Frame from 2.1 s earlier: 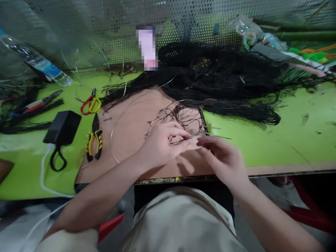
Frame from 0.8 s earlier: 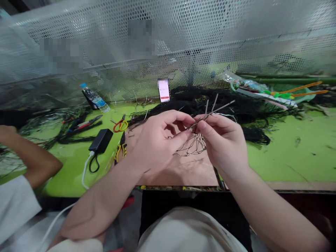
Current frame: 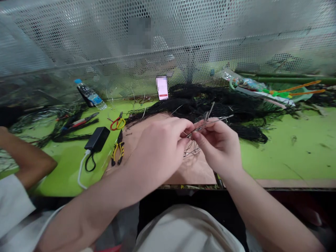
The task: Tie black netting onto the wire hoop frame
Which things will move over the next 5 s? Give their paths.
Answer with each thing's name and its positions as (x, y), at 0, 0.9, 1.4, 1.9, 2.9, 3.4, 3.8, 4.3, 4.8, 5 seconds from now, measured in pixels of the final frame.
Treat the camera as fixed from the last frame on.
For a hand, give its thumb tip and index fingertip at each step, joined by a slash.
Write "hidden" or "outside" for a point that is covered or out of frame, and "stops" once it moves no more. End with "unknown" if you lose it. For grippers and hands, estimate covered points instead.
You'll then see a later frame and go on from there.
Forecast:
wire hoop frame with black netting: (192, 142) (196, 148) (197, 150) (188, 141) (187, 136) stops
left hand: (187, 137)/(195, 135) (190, 142)/(198, 139) (189, 142)/(196, 139) (191, 146)/(194, 138) (200, 155)/(203, 153) (204, 152)/(205, 153) (203, 152)/(205, 152) stops
right hand: (192, 133)/(195, 132) (196, 140)/(194, 139) (198, 139)/(194, 138) (192, 137)/(191, 136) (203, 153)/(201, 152) (205, 150)/(203, 149) (204, 152)/(203, 148) (204, 154)/(204, 150) (207, 149)/(203, 146) (203, 148)/(201, 145)

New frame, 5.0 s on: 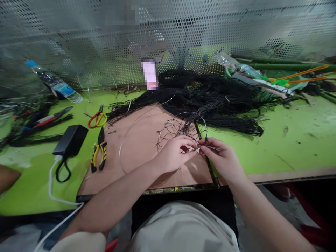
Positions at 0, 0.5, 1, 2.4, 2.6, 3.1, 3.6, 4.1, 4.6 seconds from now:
wire hoop frame with black netting: (180, 131) (180, 130) (180, 130) (169, 131) (169, 129) stops
left hand: (197, 153)/(200, 150) (198, 154)/(200, 149) (197, 153)/(199, 146) (184, 149)/(188, 149) (184, 151)/(187, 151) (183, 152)/(186, 151) (180, 147)/(186, 150) (181, 149)/(184, 150) (179, 147)/(183, 147)
right hand: (199, 147)/(197, 143) (198, 148)/(198, 143) (199, 146)/(201, 140) (194, 153)/(190, 149) (195, 154)/(190, 148) (190, 148)/(186, 151) (189, 150)/(188, 153) stops

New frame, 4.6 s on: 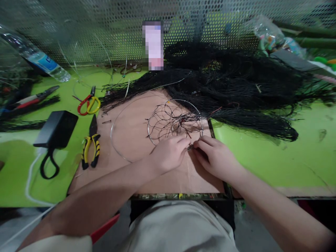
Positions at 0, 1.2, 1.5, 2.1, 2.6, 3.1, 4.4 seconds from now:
left hand: (187, 147)/(190, 147) (186, 151)/(188, 155) (187, 150)/(189, 154) (187, 150)/(191, 151) (189, 151)/(193, 150) (190, 151)/(193, 150) (186, 147)/(191, 148)
right hand: (195, 150)/(194, 152) (202, 148)/(198, 152) (202, 150)/(196, 152) (201, 148)/(196, 150) (204, 146)/(200, 149) (203, 145)/(199, 147) (195, 148)/(197, 151)

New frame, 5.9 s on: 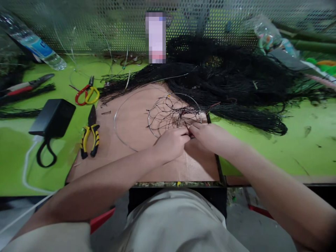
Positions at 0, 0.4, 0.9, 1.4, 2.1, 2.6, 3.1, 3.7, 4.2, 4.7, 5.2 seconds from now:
left hand: (186, 140)/(191, 143) (186, 140)/(187, 139) (186, 140)/(187, 139) (189, 135)/(190, 137) (187, 137)/(188, 139) (190, 136)/(194, 137) (190, 143)/(190, 141) (187, 142)/(189, 140) (189, 140)/(191, 138) (193, 136)/(191, 137) (193, 137)/(189, 138)
right hand: (197, 133)/(194, 135) (198, 142)/(198, 144) (201, 144)/(197, 141) (195, 140)/(194, 139) (197, 141)/(195, 141) (194, 141)/(190, 141) (196, 143)/(191, 144) (196, 143)/(191, 145) (194, 143)/(191, 143) (195, 145)/(189, 143) (194, 145)/(188, 145)

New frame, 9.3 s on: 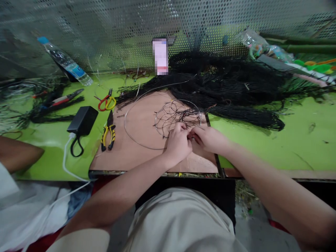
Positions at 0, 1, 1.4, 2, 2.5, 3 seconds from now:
left hand: (188, 139)/(190, 140) (189, 139)/(193, 141) (188, 139)/(192, 140) (187, 142)/(190, 138) (186, 139)/(186, 137) (182, 141)/(182, 142)
right hand: (194, 138)/(193, 137) (195, 137)/(191, 136) (194, 136)/(192, 137) (194, 142)/(193, 142) (193, 140)/(193, 144) (195, 153)/(192, 156)

